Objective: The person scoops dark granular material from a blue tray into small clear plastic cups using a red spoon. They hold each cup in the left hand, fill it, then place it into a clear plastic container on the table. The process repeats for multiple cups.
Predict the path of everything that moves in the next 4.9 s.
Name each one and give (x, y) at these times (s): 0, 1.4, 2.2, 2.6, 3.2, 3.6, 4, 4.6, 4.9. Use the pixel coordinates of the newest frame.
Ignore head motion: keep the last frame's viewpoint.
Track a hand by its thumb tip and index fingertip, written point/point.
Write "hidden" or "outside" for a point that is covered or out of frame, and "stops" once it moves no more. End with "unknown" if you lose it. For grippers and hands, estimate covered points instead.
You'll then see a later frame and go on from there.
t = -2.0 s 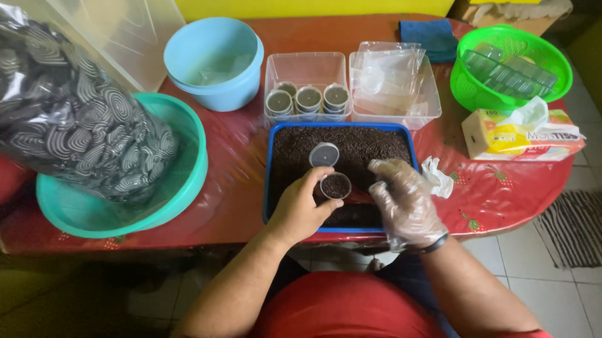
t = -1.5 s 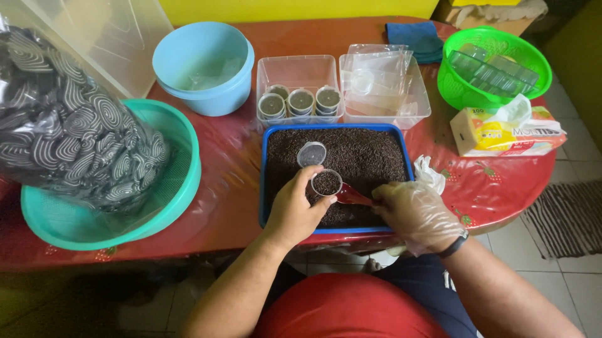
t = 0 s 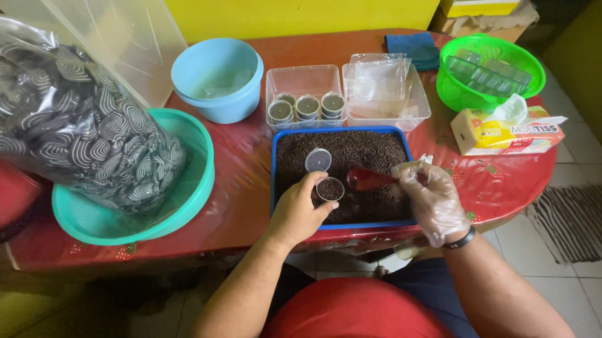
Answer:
red spoon: (371, 178) (375, 177) (366, 175) (365, 190) hidden hidden hidden hidden hidden
right hand: (401, 175)/(395, 175) (395, 183)/(394, 187) (399, 179)/(390, 173) (388, 187)/(385, 179) (347, 215)/(333, 184) (343, 221)/(331, 179) (340, 223)/(325, 180) (343, 226)/(328, 191) (340, 224)/(326, 191)

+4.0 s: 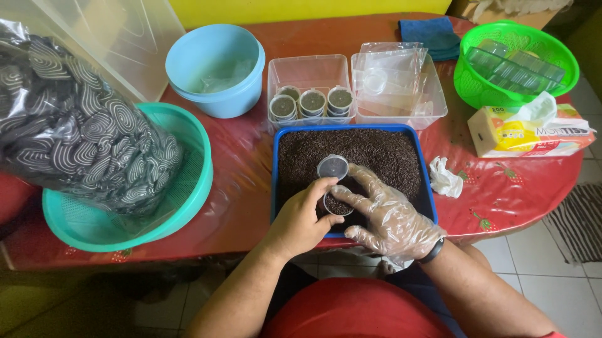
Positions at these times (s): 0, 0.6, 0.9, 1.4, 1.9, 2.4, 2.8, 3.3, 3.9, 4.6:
right hand: (346, 237)/(330, 188) (349, 239)/(333, 199) (346, 237)/(331, 200) (360, 234)/(342, 201) (351, 233)/(335, 197) (358, 228)/(344, 185) (361, 224)/(345, 181) (355, 225)/(340, 193) (351, 231)/(335, 193) (345, 238)/(328, 194)

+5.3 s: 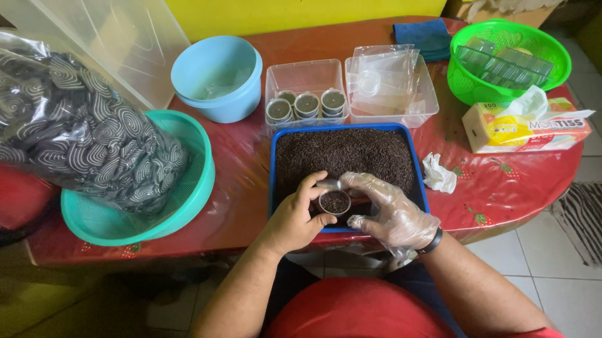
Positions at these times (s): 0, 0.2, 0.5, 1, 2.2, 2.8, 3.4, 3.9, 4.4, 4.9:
small clear plastic cup with hinged lid: (334, 202) (335, 202) (337, 206) (343, 204) (365, 186) (330, 81) (290, 107) stops
small clear plastic cup with hinged lid: (366, 83) (366, 83) (366, 83) (366, 83) (366, 83) (366, 83) (366, 83) (366, 83) (366, 83) (374, 96)
left hand: (337, 221)/(322, 170) (342, 217)/(332, 192) (342, 214)/(333, 194) (334, 202)/(332, 195) (356, 181)/(362, 180) (348, 203)/(353, 185) (342, 193)/(346, 178) (342, 190)/(346, 177) stops
right hand: (353, 223)/(344, 176) (346, 221)/(338, 195) (338, 215)/(335, 199) (344, 204)/(340, 192) (375, 189)/(364, 174) (334, 79)/(332, 79) (293, 106)/(294, 105) (287, 94)/(294, 89) (391, 91)/(392, 79) (380, 115)/(380, 95)

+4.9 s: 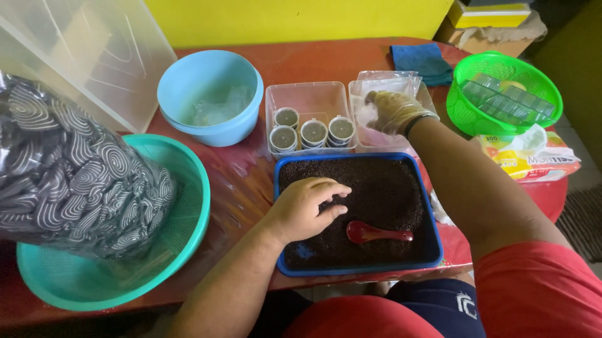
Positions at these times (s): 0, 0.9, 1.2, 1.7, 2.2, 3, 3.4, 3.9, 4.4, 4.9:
small clear plastic cup with hinged lid: (371, 111) (353, 187) (355, 204) (370, 221) (385, 231) (378, 240) (401, 287) (420, 327) (398, 292) (370, 270)
left hand: (346, 208)/(350, 193) (356, 211)/(349, 182) (356, 214)/(357, 183) (357, 227)/(363, 198) (354, 228)/(363, 204) (324, 217)/(318, 188) (346, 251)/(307, 205) (391, 292)/(382, 246) (380, 287)/(373, 242) (365, 268)/(355, 231)
right hand: (369, 126)/(369, 106) (365, 177)/(345, 167) (359, 193)/(349, 181) (361, 207)/(351, 190) (357, 219)/(349, 198) (361, 217)/(350, 195) (369, 268)/(382, 260) (372, 289)/(365, 281) (375, 288)/(365, 269) (440, 227)/(442, 210)

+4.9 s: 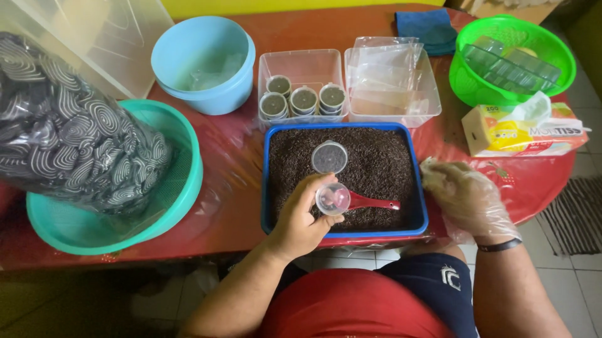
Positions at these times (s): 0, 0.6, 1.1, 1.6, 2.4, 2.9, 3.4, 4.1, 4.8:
crumpled white tissue: (430, 169) (371, 187) (349, 196) (345, 198) (351, 187) (350, 198) (368, 192) (347, 193) (362, 183)
right hand: (427, 186)/(432, 170) (373, 193)/(372, 187) (349, 199)/(347, 201) (351, 201)/(350, 204) (357, 193)/(351, 188) (345, 203)/(344, 192) (354, 200)/(358, 193) (351, 191)/(344, 187) (368, 185)/(366, 174)

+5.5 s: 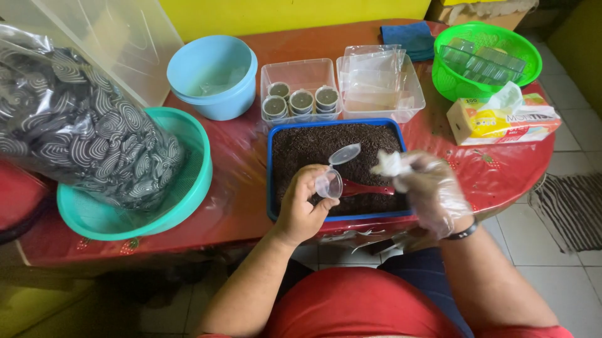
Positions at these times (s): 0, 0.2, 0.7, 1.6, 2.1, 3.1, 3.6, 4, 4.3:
red spoon: (362, 189) (362, 189) (362, 189) (338, 184) (338, 183) (344, 185) (343, 186) (347, 171) (350, 172)
small clear plastic cup with hinged lid: (328, 184) (326, 184) (312, 174) (318, 178) (317, 176) (313, 174) (311, 175) (318, 183) (313, 176)
crumpled white tissue: (389, 164) (436, 144) (413, 176) stops
left hand: (339, 197)/(325, 173) (334, 193)/(321, 170) (317, 187)/(309, 166) (320, 192)/(314, 168) (320, 190)/(313, 167) (318, 189)/(309, 165) (316, 189)/(308, 171) (319, 195)/(313, 181) (317, 191)/(309, 174)
right hand: (391, 175)/(390, 161) (435, 156)/(434, 152) (438, 160)/(441, 147) (363, 176)/(367, 169) (349, 177)/(345, 174) (358, 169)/(358, 168) (348, 171)/(343, 175) (359, 165)/(356, 165) (362, 158)/(357, 160)

